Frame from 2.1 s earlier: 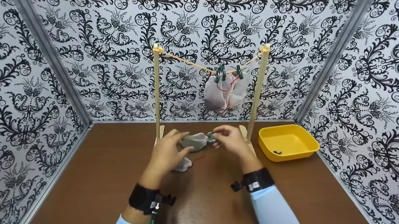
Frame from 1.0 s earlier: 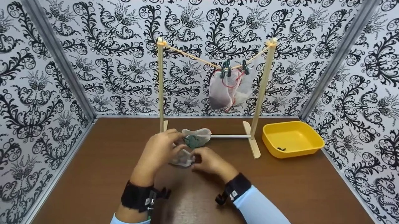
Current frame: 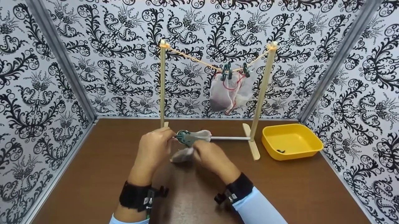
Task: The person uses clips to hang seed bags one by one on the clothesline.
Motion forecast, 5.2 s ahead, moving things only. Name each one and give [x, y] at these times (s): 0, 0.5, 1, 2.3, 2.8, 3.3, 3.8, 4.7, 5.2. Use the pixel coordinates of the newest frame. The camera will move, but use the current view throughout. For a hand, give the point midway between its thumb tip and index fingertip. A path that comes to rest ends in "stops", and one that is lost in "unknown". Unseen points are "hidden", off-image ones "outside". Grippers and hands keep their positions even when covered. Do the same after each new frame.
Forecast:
mesh bag of dark seeds: [183, 156] [205, 141] [215, 95] [211, 89] [208, 93] stops
dark green clip: [185, 138] [183, 134] [188, 81] [207, 68] [210, 74] stops
left hand: [177, 139] [175, 134] [182, 85] [201, 70] [188, 102] [163, 144] [161, 152] stops
right hand: [195, 153] [206, 127] [218, 80] [214, 71] [216, 75] [229, 82] [271, 100] [285, 153] [278, 149]

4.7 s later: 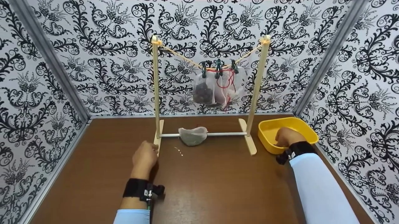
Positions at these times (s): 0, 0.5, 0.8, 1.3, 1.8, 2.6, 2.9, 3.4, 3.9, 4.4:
mesh bag of green seeds: [193, 136] [193, 136] [193, 136] [193, 136] [193, 136] [193, 136] [193, 136] [193, 136] [198, 127] [196, 95]
dark green clip: hidden [271, 140] [263, 127] [229, 129] [202, 138] [192, 142] [189, 142] [186, 140] [182, 143] [183, 138]
left hand: [158, 151] [159, 151] [158, 150] [160, 147] [194, 141] [188, 144] [184, 148] [181, 148] [178, 149] [178, 145]
right hand: [282, 147] [275, 143] [265, 127] [230, 125] [205, 135] [201, 137] [208, 136] [206, 136] [203, 120] [196, 81]

